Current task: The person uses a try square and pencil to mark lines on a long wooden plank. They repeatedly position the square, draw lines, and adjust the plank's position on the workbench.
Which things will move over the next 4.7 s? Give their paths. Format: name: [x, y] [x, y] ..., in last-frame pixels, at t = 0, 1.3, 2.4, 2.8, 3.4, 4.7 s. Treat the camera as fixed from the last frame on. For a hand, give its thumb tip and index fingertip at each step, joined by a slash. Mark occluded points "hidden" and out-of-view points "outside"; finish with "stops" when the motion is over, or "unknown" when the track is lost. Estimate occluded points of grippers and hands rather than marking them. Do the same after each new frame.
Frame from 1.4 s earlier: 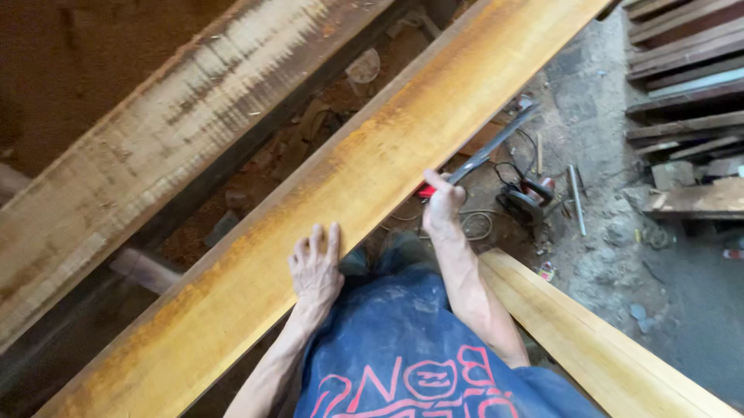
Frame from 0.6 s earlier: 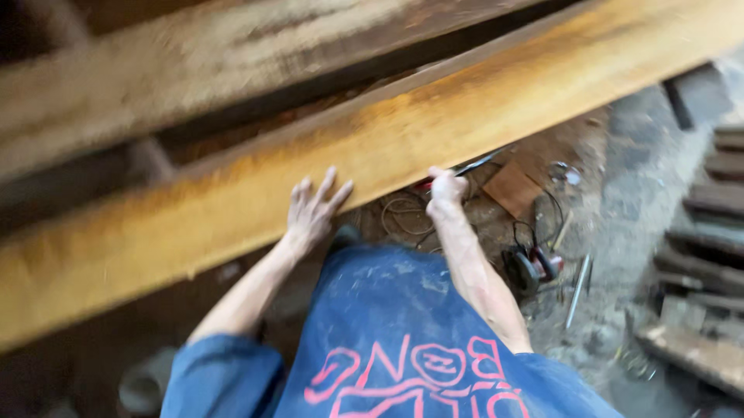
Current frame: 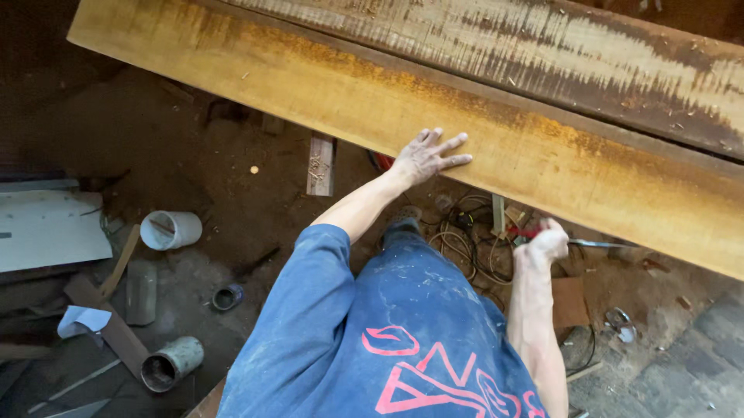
smooth yellow wooden plank: [482, 137] [435, 195] stops
rough brown-streaked wooden plank: [523, 52] [615, 27] [589, 25] [581, 10] [610, 25] outside
try square with red handle: [558, 240] [581, 149] [620, 167] [616, 170] [616, 170] [599, 160]
dark pencil: hidden hidden [633, 148] [611, 103] [613, 121] [578, 148]
left hand: [438, 158]/[471, 156] [525, 107]/[563, 81] [528, 105]/[547, 90] [535, 101]/[538, 96] [530, 101]/[552, 75] [592, 8]/outside
right hand: [551, 220]/[548, 218] [585, 157]/[575, 170] [622, 150]/[620, 158] [586, 98]/[580, 116] [583, 107]/[576, 118] [549, 162]/[584, 166]

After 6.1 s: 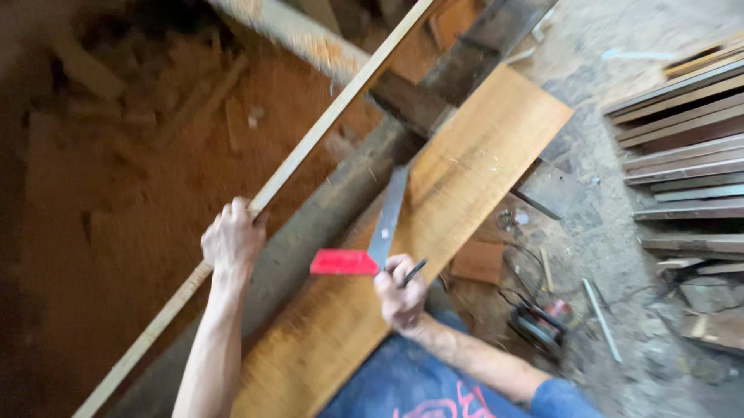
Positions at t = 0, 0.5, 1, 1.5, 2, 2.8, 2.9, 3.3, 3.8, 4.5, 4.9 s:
smooth yellow wooden plank: [325, 325] [325, 325] [325, 325] [325, 325] [368, 293] [329, 326] [321, 334] [306, 354] [275, 341] [316, 311] [358, 345]
rough brown-streaked wooden plank: [244, 221] [273, 242] [278, 251] [280, 240] [289, 249] [272, 243] stops
try square with red handle: [381, 238] [395, 216] [393, 214] [488, 239] [458, 227] [369, 240] [372, 244] [373, 239] [342, 239] [336, 216] [381, 241]
dark pencil: [412, 274] [400, 235] [372, 247] [437, 229] [455, 216] [318, 303] [323, 313] [328, 324] [278, 341] [271, 290] [325, 308]
left hand: [264, 220]/[244, 216] [301, 237]/[301, 221] [308, 241]/[308, 225] [312, 243]/[309, 228] [322, 255]/[318, 227] [299, 391]/[300, 389] [295, 393]/[295, 397] [267, 416]/outside [224, 399]/[224, 395] outside/[239, 394] outside
right hand: [378, 278]/[396, 287] [405, 242]/[415, 229] [389, 251]/[387, 230] [440, 243]/[455, 237] [453, 237]/[467, 231] [342, 307]/[326, 288] [348, 317]/[332, 298] [355, 332]/[339, 310] [308, 328]/[284, 322] [299, 278]/[284, 265] [348, 291]/[336, 284]

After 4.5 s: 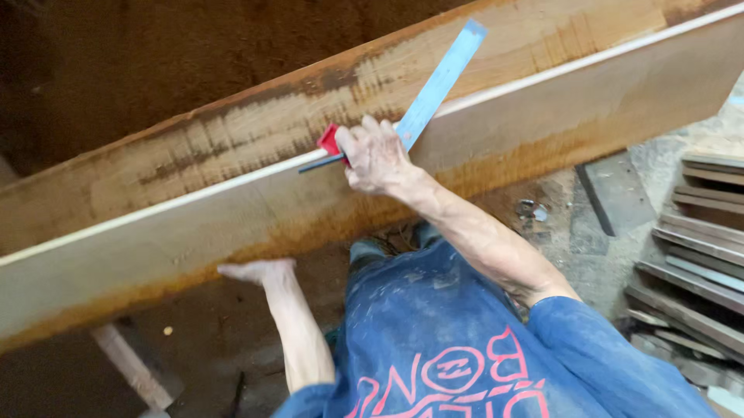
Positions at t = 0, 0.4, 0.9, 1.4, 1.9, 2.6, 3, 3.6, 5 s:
smooth yellow wooden plank: [337, 203] [356, 253] [370, 249] [369, 226] [382, 232] [373, 221] stops
rough brown-streaked wooden plank: [331, 104] [331, 104] [331, 104] [331, 104] [337, 120] [342, 107] [336, 80] [413, 70] [493, 70]
try square with red handle: [413, 122] [436, 163] [447, 156] [445, 145] [493, 180] [531, 181] [621, 163] [716, 82] [674, 8]
dark pencil: [323, 163] [359, 205] [393, 197] [397, 183] [430, 160] [472, 169] [610, 174] hidden [675, 41]
left hand: [219, 271]/[234, 240] [254, 307]/[279, 307] [291, 308]/[312, 292] [285, 303]/[310, 287] [339, 186]/[323, 160] [337, 125]/[356, 98] [329, 75]/[339, 54] [503, 49]/[494, 22] outside
right hand: [354, 165]/[348, 144] [386, 201]/[380, 189] [406, 194]/[405, 182] [406, 184]/[407, 179] [435, 169]/[445, 162] [471, 168]/[487, 171] [596, 160]/[612, 164] outside [687, 27]/[708, 29]

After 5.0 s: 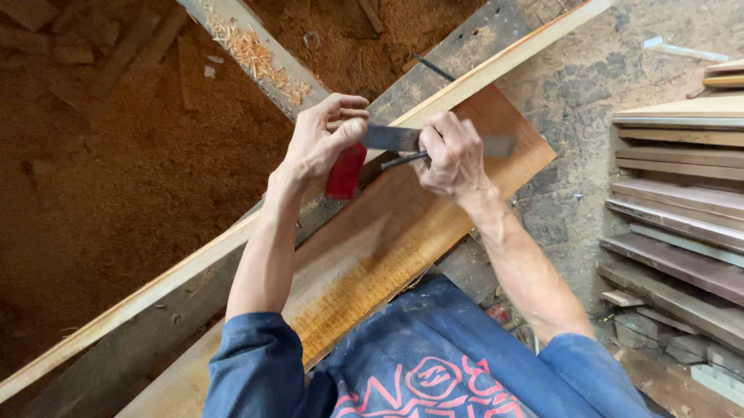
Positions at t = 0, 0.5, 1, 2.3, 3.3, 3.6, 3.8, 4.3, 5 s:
rough brown-streaked wooden plank: [273, 218] [301, 199] [308, 181] [310, 146] [302, 150] [300, 150] [286, 173] [175, 261] [91, 341]
try square with red handle: [384, 139] [400, 127] [425, 153] [420, 130] [417, 129] [418, 128] [409, 125] [244, 227] [108, 364]
dark pencil: [405, 160] [453, 144] [527, 140] [500, 151] [484, 162] [497, 163] [478, 117] [388, 137] [224, 294]
left hand: [366, 126]/[364, 106] [374, 139]/[369, 123] [401, 156]/[400, 141] [395, 127]/[386, 112] [393, 123]/[383, 110] [393, 123]/[383, 107] [380, 120]/[374, 108] [203, 217]/[204, 202] [82, 359]/[91, 342]
right hand: [412, 143]/[427, 144] [431, 151]/[446, 152] [470, 145]/[491, 158] [486, 146]/[481, 141] [462, 145]/[467, 139] [473, 146]/[470, 144] [456, 131]/[462, 119] [352, 160]/[384, 134] [203, 287]/[215, 298]

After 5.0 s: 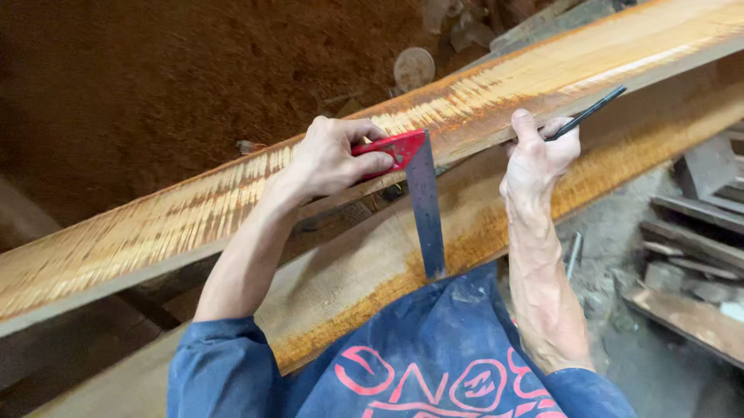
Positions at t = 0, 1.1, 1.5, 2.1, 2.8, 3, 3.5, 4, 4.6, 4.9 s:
rough brown-streaked wooden plank: [384, 145] [362, 149] [307, 135] [272, 145] [244, 202] [264, 260] [286, 291] [343, 256] [337, 272] [330, 167]
try square with red handle: [420, 174] [302, 206] [276, 178] [269, 145] [144, 250] [168, 322] [215, 385] [127, 375] [171, 286] [221, 288]
dark pencil: [584, 115] [579, 136] [561, 49] [323, 106] [188, 203] [235, 266] [304, 300] [411, 282] [403, 297] [452, 301]
left hand: [387, 162]/[385, 146] [264, 208]/[257, 189] [229, 170]/[211, 170] [225, 138]/[210, 145] [99, 269]/[81, 261] [140, 340]/[128, 333] [173, 398]/[161, 408] [63, 389]/[72, 381] [103, 334]/[132, 336] [169, 325]/[191, 332]
right hand: [520, 109]/[541, 125] [535, 120]/[549, 142] [527, 34]/[561, 40] [332, 130]/[342, 111] [186, 224]/[223, 198] [243, 262]/[261, 252] [297, 303]/[312, 284] [388, 265]/[410, 276] [396, 283]/[408, 283] [424, 296]/[433, 287]

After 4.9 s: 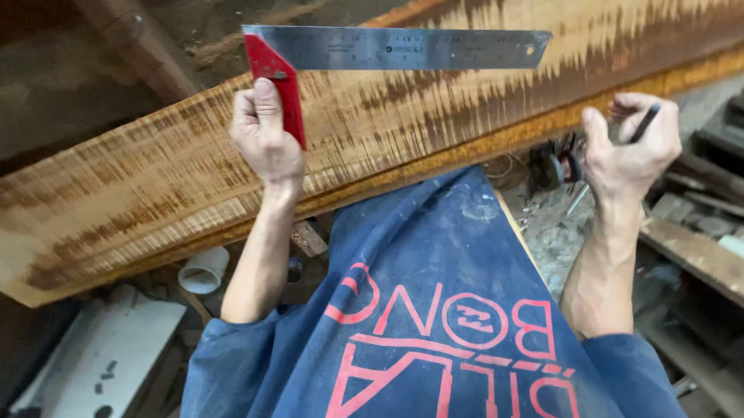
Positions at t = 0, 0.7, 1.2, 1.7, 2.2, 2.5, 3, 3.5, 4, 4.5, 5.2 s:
rough brown-streaked wooden plank: [430, 99] [430, 99] [430, 99] [430, 99] [430, 99] [430, 99] [430, 99] [430, 99] [430, 99] [163, 127] [132, 180]
try square with red handle: [331, 50] [501, 155] [522, 186] [551, 177] [459, 188] [344, 220] [284, 242] [262, 276] [228, 325] [151, 318] [139, 310]
dark pencil: [643, 124] [526, 192] [586, 174] [600, 172] [505, 173] [378, 202] [308, 232] [283, 294] [257, 313] [171, 318] [150, 314]
left hand: [258, 84]/[277, 110] [472, 175]/[458, 171] [517, 199]/[513, 189] [537, 187]/[530, 176] [455, 203]/[446, 190] [338, 237]/[333, 222] [279, 254]/[277, 238] [256, 287]/[257, 271] [199, 349]/[204, 329] [25, 172]/[8, 145] [101, 315]/[101, 296]
right hand: [590, 120]/[618, 105] [498, 191]/[513, 175] [562, 178]/[566, 185] [578, 171]/[576, 165] [478, 177]/[495, 188] [353, 209]/[382, 219] [289, 234]/[315, 245] [262, 290]/[280, 296] [236, 305]/[234, 305] [145, 309]/[150, 320] [116, 323]/[130, 309]

